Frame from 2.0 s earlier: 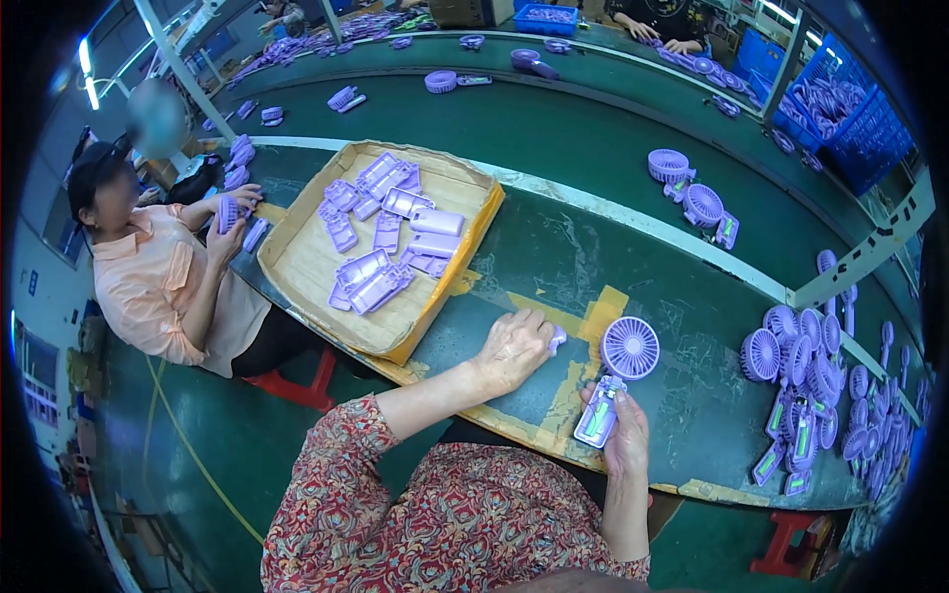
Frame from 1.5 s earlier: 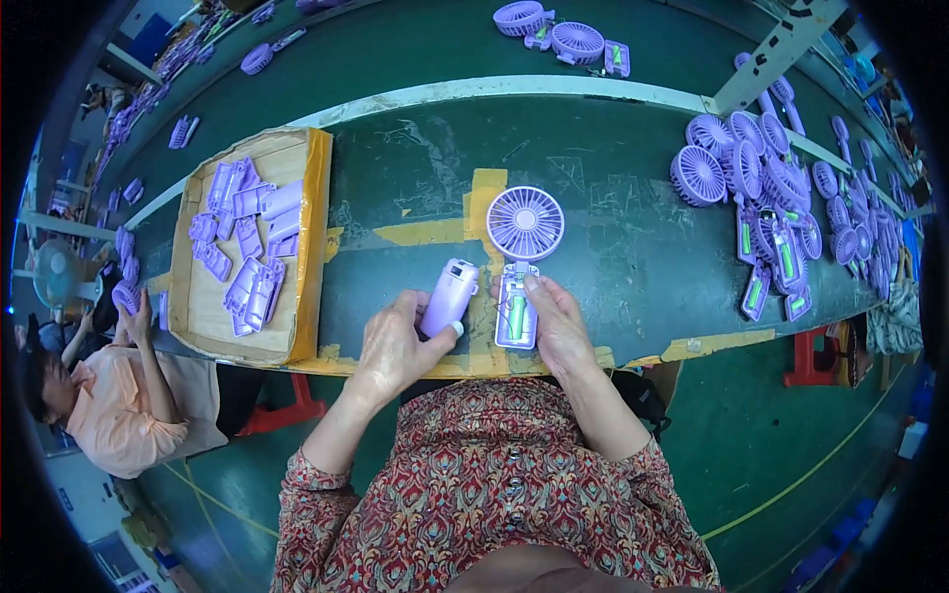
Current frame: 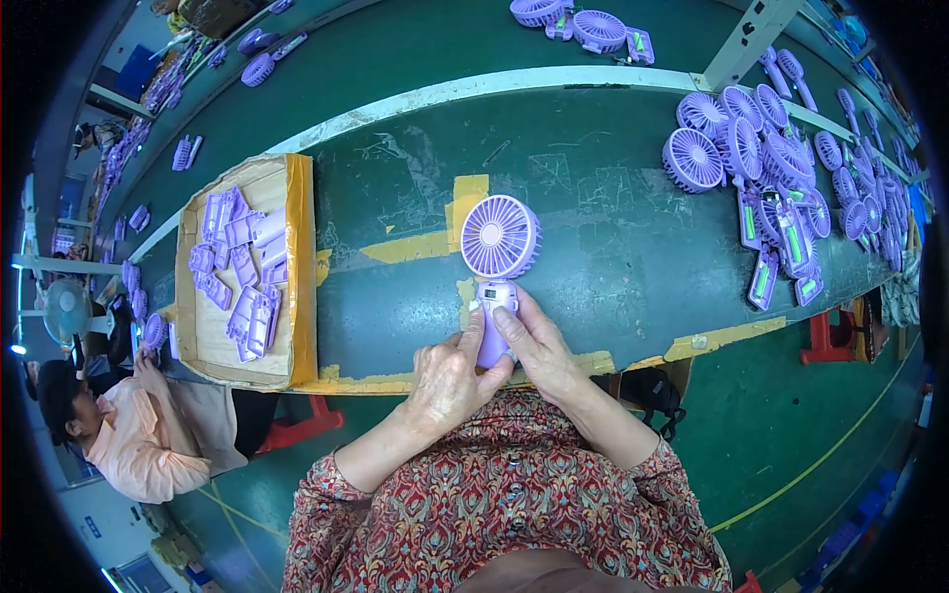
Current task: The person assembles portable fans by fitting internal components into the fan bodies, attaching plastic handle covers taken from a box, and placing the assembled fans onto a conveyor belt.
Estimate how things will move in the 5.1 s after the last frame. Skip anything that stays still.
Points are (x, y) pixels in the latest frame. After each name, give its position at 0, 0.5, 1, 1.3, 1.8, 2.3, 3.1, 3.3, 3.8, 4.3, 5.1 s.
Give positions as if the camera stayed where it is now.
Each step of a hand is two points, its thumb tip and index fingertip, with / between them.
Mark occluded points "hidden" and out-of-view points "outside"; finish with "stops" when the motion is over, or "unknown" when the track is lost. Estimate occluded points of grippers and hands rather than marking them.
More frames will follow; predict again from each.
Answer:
purple handheld fan: (498, 270) (514, 275) (521, 282) (436, 141) (550, 18) stops
purple handheld fan: (541, 13) (541, 13) (541, 13) (541, 13) (541, 13) (608, 9) (555, 69) (513, 133) (491, 240) (460, 279) (435, 286)
purple plastic handle cover: (494, 323) (493, 332) (497, 340) (410, 184) (539, 43) stops
left hand: (505, 359)/(474, 310) (513, 343)/(507, 346) (515, 347)/(511, 343) (421, 192)/(407, 183) (439, 121)/(407, 98) (446, 124)/(413, 99) (449, 118)/(419, 96) (437, 113)/(427, 99) (476, 268)/(461, 207) (451, 300)/(434, 240) (364, 269)/(367, 226)
right hand: (496, 315)/(491, 283) (523, 310)/(508, 278) (520, 312)/(510, 287) (524, 400)/(484, 381) (728, 266)/(727, 235) (622, 32)/outside (573, 62)/(580, 54) (549, 133)/(546, 119) (530, 204)/(524, 185) (500, 299)/(491, 249) (508, 329)/(490, 331)

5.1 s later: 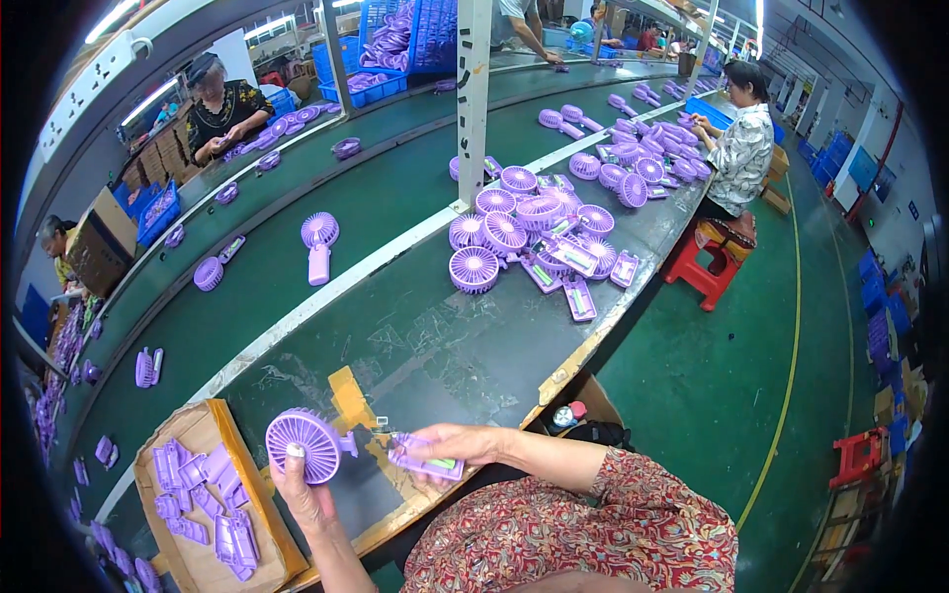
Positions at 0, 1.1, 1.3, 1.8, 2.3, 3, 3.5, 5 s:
purple handheld fan: (348, 449) (385, 439) (386, 441) (389, 424) (393, 418) stops
left hand: (294, 451)/(285, 428) (365, 427)/(346, 405) (368, 427)/(351, 405) (429, 452)/(417, 429) (411, 454)/(403, 441) (401, 447)/(398, 445) (404, 448)/(401, 446) (408, 469)/(407, 453)
right hand: (410, 451)/(404, 463) (412, 456)/(410, 460) (408, 454)/(413, 464) (417, 443)/(413, 443) (411, 429)/(407, 436) (421, 412)/(411, 432) (422, 419)/(412, 433) (417, 424)/(410, 437)

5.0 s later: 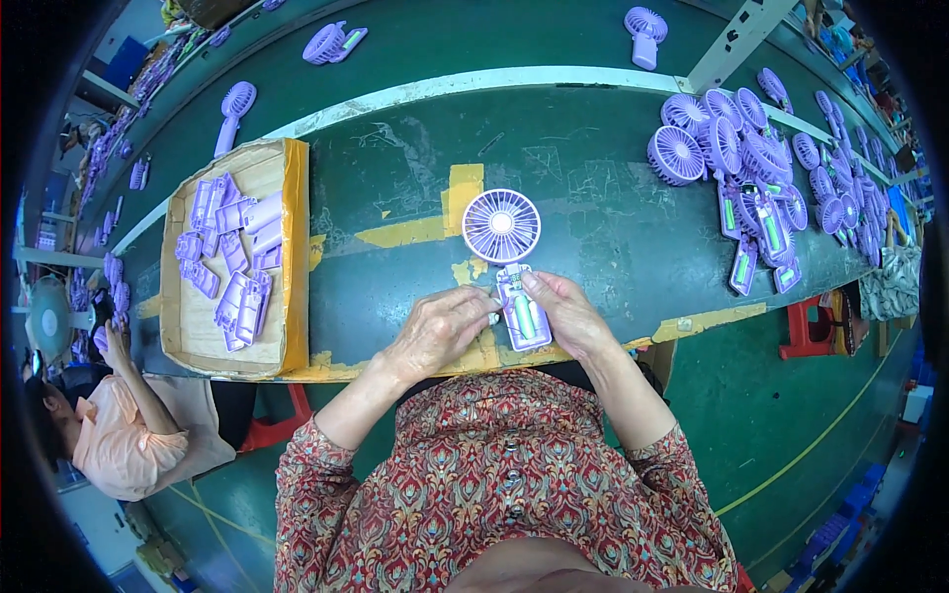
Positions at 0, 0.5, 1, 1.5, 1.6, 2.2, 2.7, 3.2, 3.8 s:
purple handheld fan: (509, 261) (529, 255) (532, 250) (528, 252) (526, 251) (507, 258) (504, 261) (500, 262) (496, 263)
purple plastic handle cover: (267, 234) (267, 234) (280, 229) (288, 215) (351, 242) (446, 294) (442, 305) (442, 303) (463, 307)
left hand: (484, 318)/(496, 302) (510, 319)/(515, 304) (278, 240)/(280, 216) (297, 211)/(271, 199) (348, 233)/(332, 233) (432, 317)/(425, 274) (431, 334)/(415, 286) (429, 309)/(411, 291) (474, 333)/(447, 294)

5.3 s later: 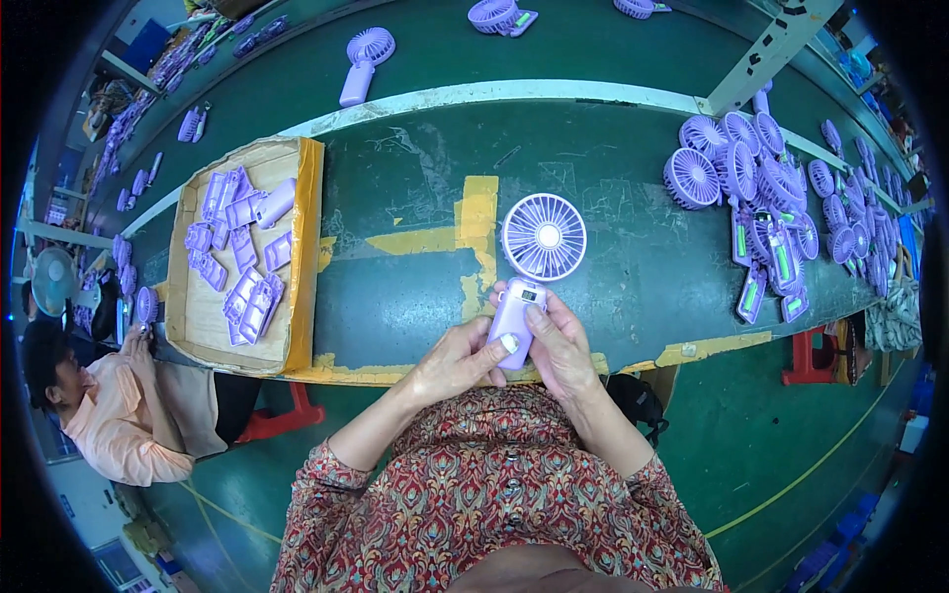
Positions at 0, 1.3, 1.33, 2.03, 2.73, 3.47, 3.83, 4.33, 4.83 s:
purple handheld fan: (534, 271) (345, 49) stops
purple handheld fan: (500, 16) (500, 16) (500, 16) (574, 14) (533, 197) (450, 295) (510, 357) (499, 325) (516, 277)
purple plastic handle cover: (515, 323) (337, 73) stops
left hand: (513, 345)/(500, 338) (383, 60)/(370, 57) (406, 46)/(393, 47) (579, 40)/(561, 32) (505, 144)/(495, 120) (421, 239)/(416, 207) (499, 358)/(500, 280) (488, 278)/(480, 252) (519, 322)/(510, 280)
right hand: (529, 308)/(516, 282) (582, 183)/(602, 150) (580, 184)/(599, 151) (582, 184)/(602, 150) (572, 201)/(566, 167) (527, 333)/(509, 324) (538, 306)/(520, 309) (507, 349)/(497, 348) (528, 285)/(519, 301)

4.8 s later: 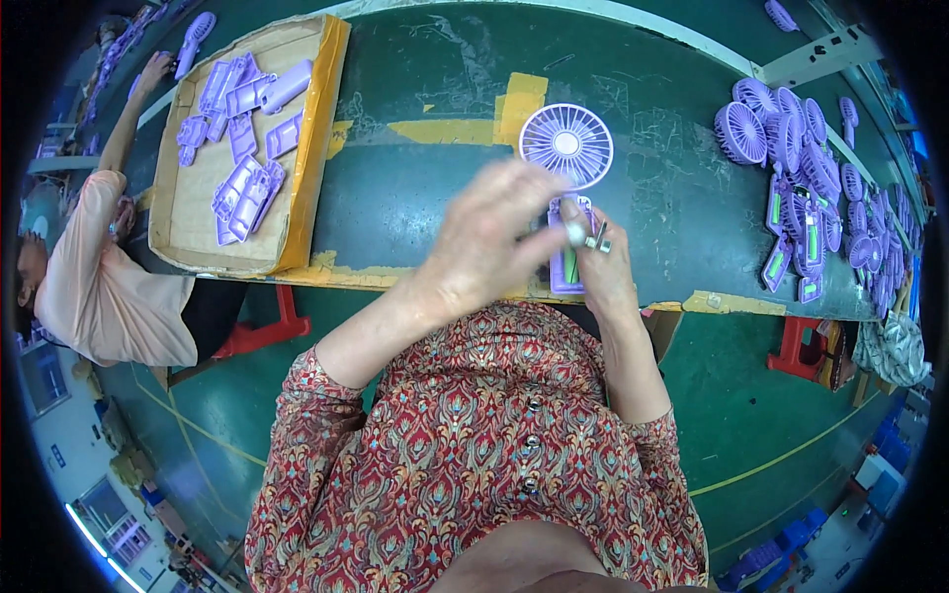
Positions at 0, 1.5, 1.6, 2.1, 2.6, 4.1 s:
left hand: (564, 235)/(563, 185) (524, 222)/(534, 196) (523, 227)/(533, 197) (530, 225)/(529, 208) (528, 217)/(529, 213) (538, 235)/(559, 213)
right hand: (571, 198)/(554, 215) (551, 204)/(538, 215) (555, 208)/(539, 217) (559, 213)/(539, 213) (580, 201)/(548, 202) (566, 224)/(544, 207)

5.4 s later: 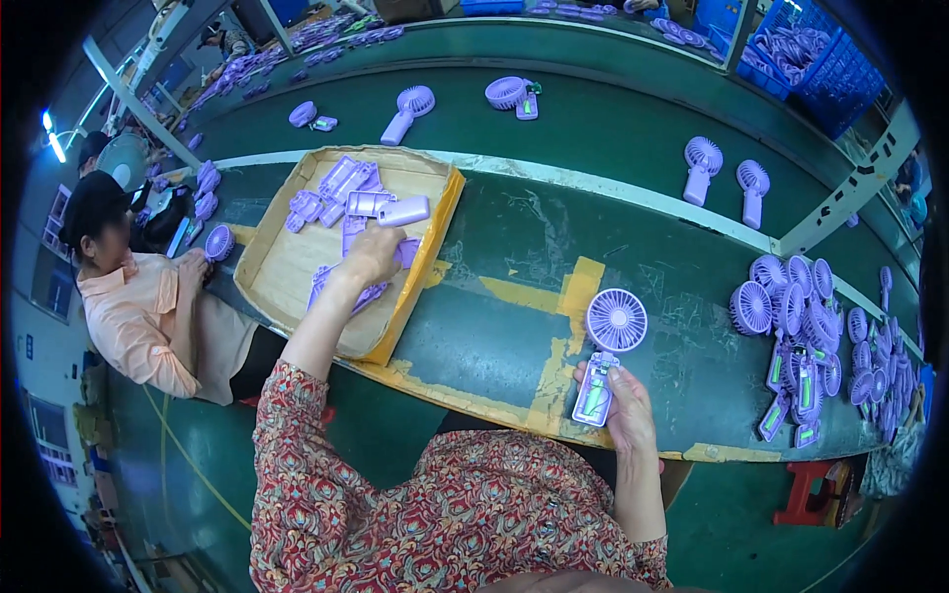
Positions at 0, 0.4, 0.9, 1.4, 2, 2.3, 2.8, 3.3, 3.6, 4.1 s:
purple handheld fan: (608, 348) (600, 342) (598, 346) (596, 346) (596, 343) (597, 343) (595, 341) (592, 344) (598, 352) (626, 359)
purple plastic handle cover: (403, 254) (518, 301) (537, 351) (544, 347) (519, 340) (578, 373) (584, 377) (582, 380) (584, 386) (599, 391)
left hand: (390, 258)/(400, 239) (491, 299)/(503, 281) (525, 382)/(521, 334) (520, 362)/(535, 336) (508, 365)/(490, 330) (565, 399)/(551, 351) (575, 402)/(564, 353) (571, 412)/(562, 364) (574, 421)/(565, 371) (586, 408)/(576, 399)
right hand: (612, 368)/(597, 360) (602, 360)/(588, 350) (598, 366)/(584, 355) (603, 370)/(588, 354) (599, 381)/(584, 352) (599, 388)/(587, 350) (591, 394)/(584, 348) (585, 383)/(582, 351) (588, 376)/(581, 359) (612, 380)/(606, 355)

